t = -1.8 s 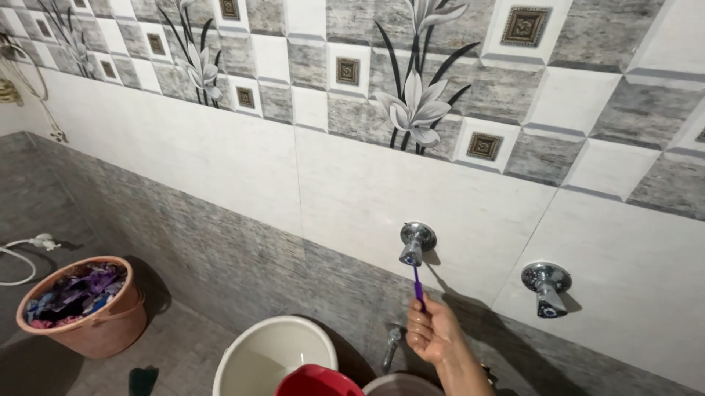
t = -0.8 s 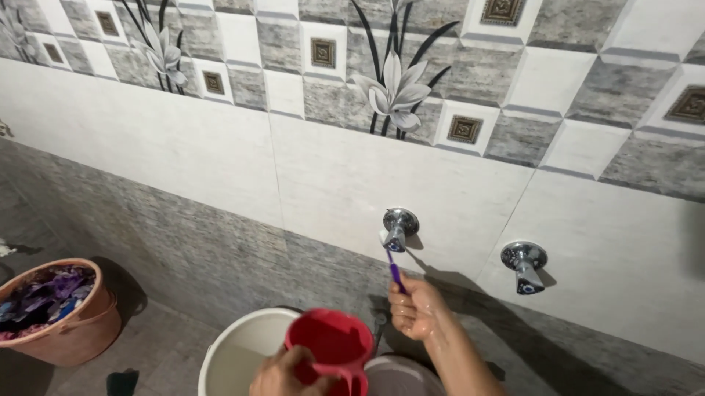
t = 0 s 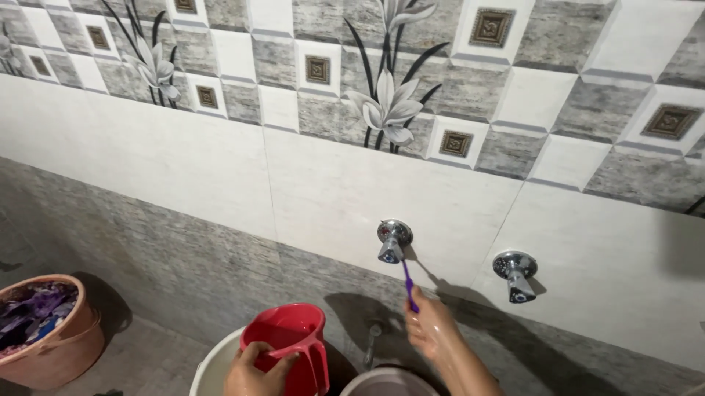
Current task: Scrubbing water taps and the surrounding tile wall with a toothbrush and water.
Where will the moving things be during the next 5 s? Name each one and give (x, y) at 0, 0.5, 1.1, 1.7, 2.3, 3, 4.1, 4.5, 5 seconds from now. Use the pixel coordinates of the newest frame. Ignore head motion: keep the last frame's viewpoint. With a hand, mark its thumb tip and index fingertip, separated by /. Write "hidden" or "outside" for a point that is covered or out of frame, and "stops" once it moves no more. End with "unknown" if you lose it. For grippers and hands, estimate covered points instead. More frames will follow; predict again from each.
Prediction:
purple toothbrush: (409, 284) (417, 257) (392, 240) (413, 249) (398, 244) (390, 342) (388, 233) (420, 234) (412, 228)
red plastic mug: (286, 348) (306, 323) (313, 322) (322, 323) (337, 330) outside (345, 312) stops
left hand: (295, 360)/(270, 354) (306, 317)/(282, 309) (318, 323)/(301, 314) (324, 321)/(309, 312) (339, 330)/(323, 316) outside/(374, 383) (346, 316)/(326, 303) (348, 314)/(331, 299) (349, 320)/(332, 306)
right hand: (414, 289)/(408, 310) (424, 270)/(423, 257) (408, 254)/(402, 242) (421, 253)/(417, 246) (407, 261)/(406, 253) (385, 363)/(379, 369) (408, 243)/(397, 233) (434, 247)/(428, 235) (428, 242)/(419, 232)

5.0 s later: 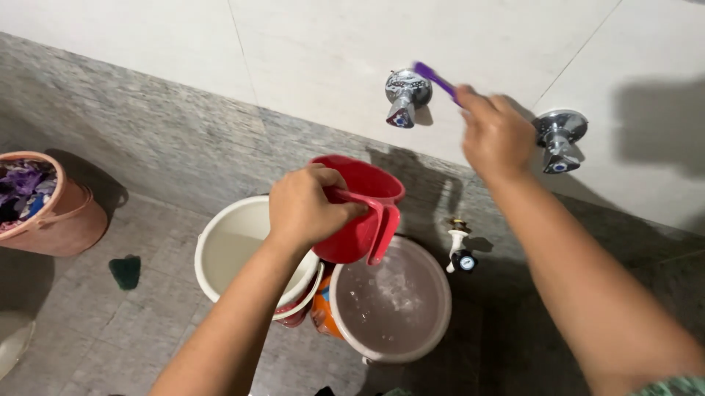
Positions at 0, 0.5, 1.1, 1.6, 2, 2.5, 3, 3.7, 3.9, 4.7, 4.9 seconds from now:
purple toothbrush: (448, 88) (449, 113) (409, 146) (410, 147) (415, 153) (450, 140) (422, 88) (451, 82) (467, 124) (552, 112) (581, 118)
red plastic mug: (355, 207) (353, 220) (350, 226) (343, 226) (353, 219) (356, 191) (356, 194) (360, 199) (385, 223) (475, 236) (468, 225)
left hand: (363, 210)/(341, 195) (359, 219)/(336, 204) (357, 228)/(337, 214) (348, 226)/(326, 213) (357, 217)/(334, 206) (364, 193)/(337, 179) (361, 198)/(337, 183) (363, 199)/(340, 184) (377, 210)/(359, 194) (464, 262)/(450, 230) (457, 240)/(442, 212)
right hand: (469, 108)/(459, 93) (466, 135)/(460, 117) (424, 150)/(407, 160) (422, 151)/(409, 164) (427, 159)/(416, 170) (450, 162)/(441, 166) (451, 108)/(423, 87) (454, 114)/(456, 115) (452, 149)/(453, 152) (554, 139)/(545, 134) (594, 130)/(598, 130)

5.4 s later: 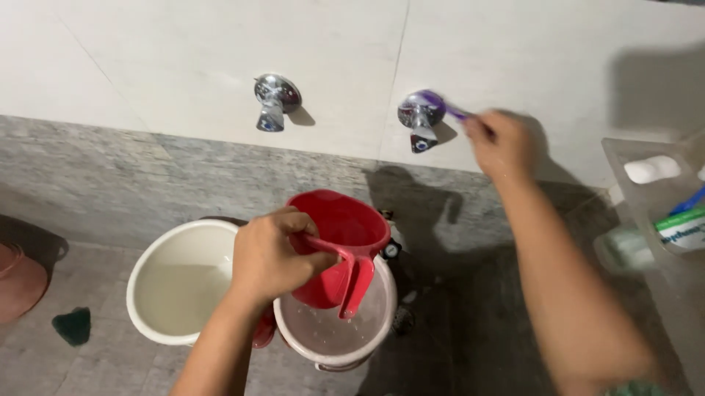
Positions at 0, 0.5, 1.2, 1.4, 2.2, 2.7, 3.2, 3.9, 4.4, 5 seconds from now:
purple toothbrush: (458, 114) (470, 113) (471, 125) (437, 118) (440, 141) (420, 176) (442, 152) (469, 95) (453, 99) (416, 131)
left hand: (331, 259)/(311, 241) (333, 261)/(316, 240) (328, 261)/(313, 239) (330, 263)/(312, 245) (324, 265)/(303, 249) (333, 259)/(316, 236) (332, 243)/(316, 223) (336, 249)/(319, 229) (335, 248)/(317, 230) (342, 249)/(326, 228)
right hand: (458, 125)/(467, 126) (470, 124)/(479, 126) (478, 122)/(485, 127) (449, 127)/(461, 130) (440, 157)/(431, 165) (427, 171)/(414, 177) (445, 157)/(433, 171) (470, 97)/(495, 103) (456, 94)/(482, 82) (440, 117)/(455, 111)

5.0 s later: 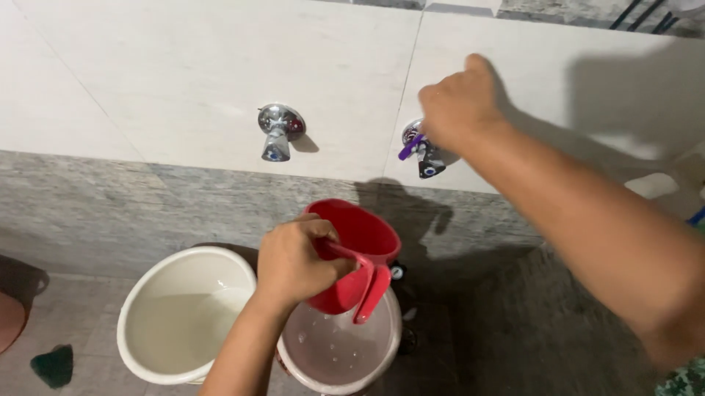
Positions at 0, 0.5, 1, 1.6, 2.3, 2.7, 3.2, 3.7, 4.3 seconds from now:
purple toothbrush: (416, 143) (453, 137) (403, 203) (416, 207) (441, 175) (441, 182) (443, 187) (475, 165) (468, 150)
red plastic mug: (348, 254) (349, 260) (334, 268) (311, 278) (313, 274) (306, 284) (328, 284) (402, 218) (281, 267)
left hand: (348, 264)/(331, 243) (347, 270)/(332, 251) (335, 278)/(317, 257) (309, 288)/(290, 272) (309, 292)/(291, 274) (306, 297)/(289, 276) (317, 284)/(302, 258) (400, 178)/(371, 183) (292, 268)/(264, 253)
right hand: (440, 129)/(454, 123) (463, 139)/(491, 144) (403, 210)/(392, 224) (421, 198)/(415, 221) (450, 184)/(436, 196) (454, 185)/(442, 198) (458, 191)/(450, 205) (494, 189)/(494, 179) (486, 173)/(480, 154)

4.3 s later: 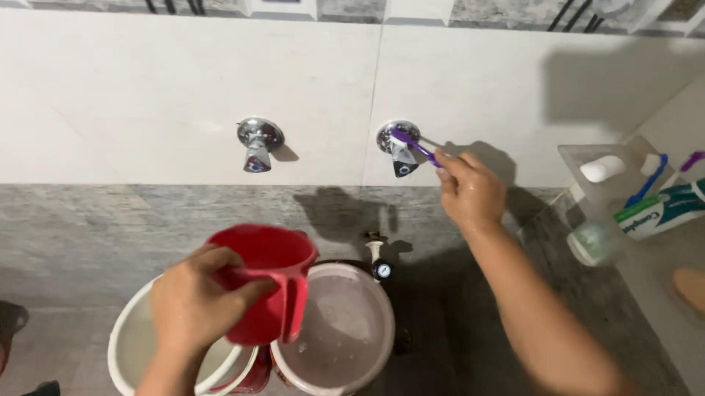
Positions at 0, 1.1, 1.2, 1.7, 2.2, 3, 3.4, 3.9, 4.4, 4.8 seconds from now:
purple toothbrush: (427, 154) (342, 160) (296, 160) (299, 175) (298, 171) (291, 162) (288, 162) (310, 173) (299, 140) (282, 144)
red plastic mug: (262, 282) (259, 296) (262, 297) (211, 306) (225, 291) (236, 266) (217, 281) (212, 291) (210, 294) (219, 289)
left hand: (273, 281)/(244, 270) (247, 296)/(227, 289) (247, 297)/(228, 288) (215, 309)/(183, 302) (222, 301)/(197, 294) (236, 275)/(209, 263) (220, 291)/(191, 281) (210, 303)/(182, 294) (212, 300)/(185, 296) (223, 293)/(194, 287)
right hand: (445, 174)/(439, 157) (362, 173)/(361, 159) (320, 172)/(315, 164) (303, 195)/(304, 184) (308, 190)/(308, 180) (314, 172)/(306, 164) (312, 172)/(301, 162) (324, 175)/(314, 167) (318, 148)/(312, 137) (299, 150)/(298, 139)

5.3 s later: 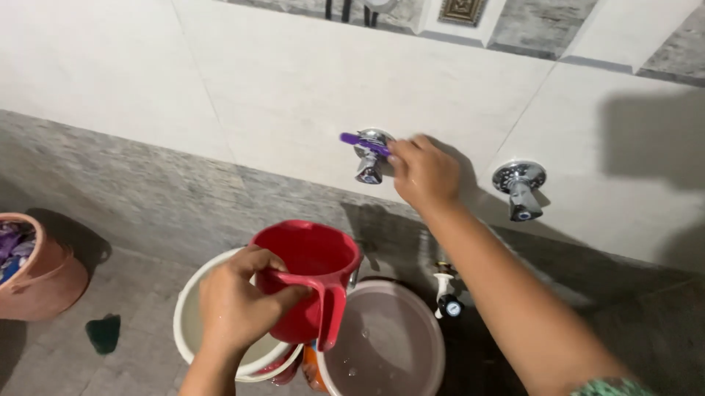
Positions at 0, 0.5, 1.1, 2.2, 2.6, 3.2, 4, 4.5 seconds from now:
purple toothbrush: (378, 148) (380, 141) (431, 172) (414, 142) (417, 138) (380, 160) (434, 146) (388, 177)
red plastic mug: (306, 279) (305, 285) (316, 281) (313, 282) (317, 278) (289, 297) (316, 282) (301, 286)
left hand: (308, 294)/(283, 277) (310, 292)/(286, 276) (318, 290)/(292, 275) (314, 291)/(291, 275) (317, 287)/(295, 272) (295, 305)/(271, 288) (316, 292)/(296, 274) (299, 297)/(278, 281)
right hand: (402, 160)/(397, 151) (409, 148)/(405, 140) (436, 175)/(442, 171) (424, 133)/(432, 135) (432, 139)/(439, 141) (393, 163)/(403, 162) (437, 144)/(449, 149) (385, 183)/(400, 184)

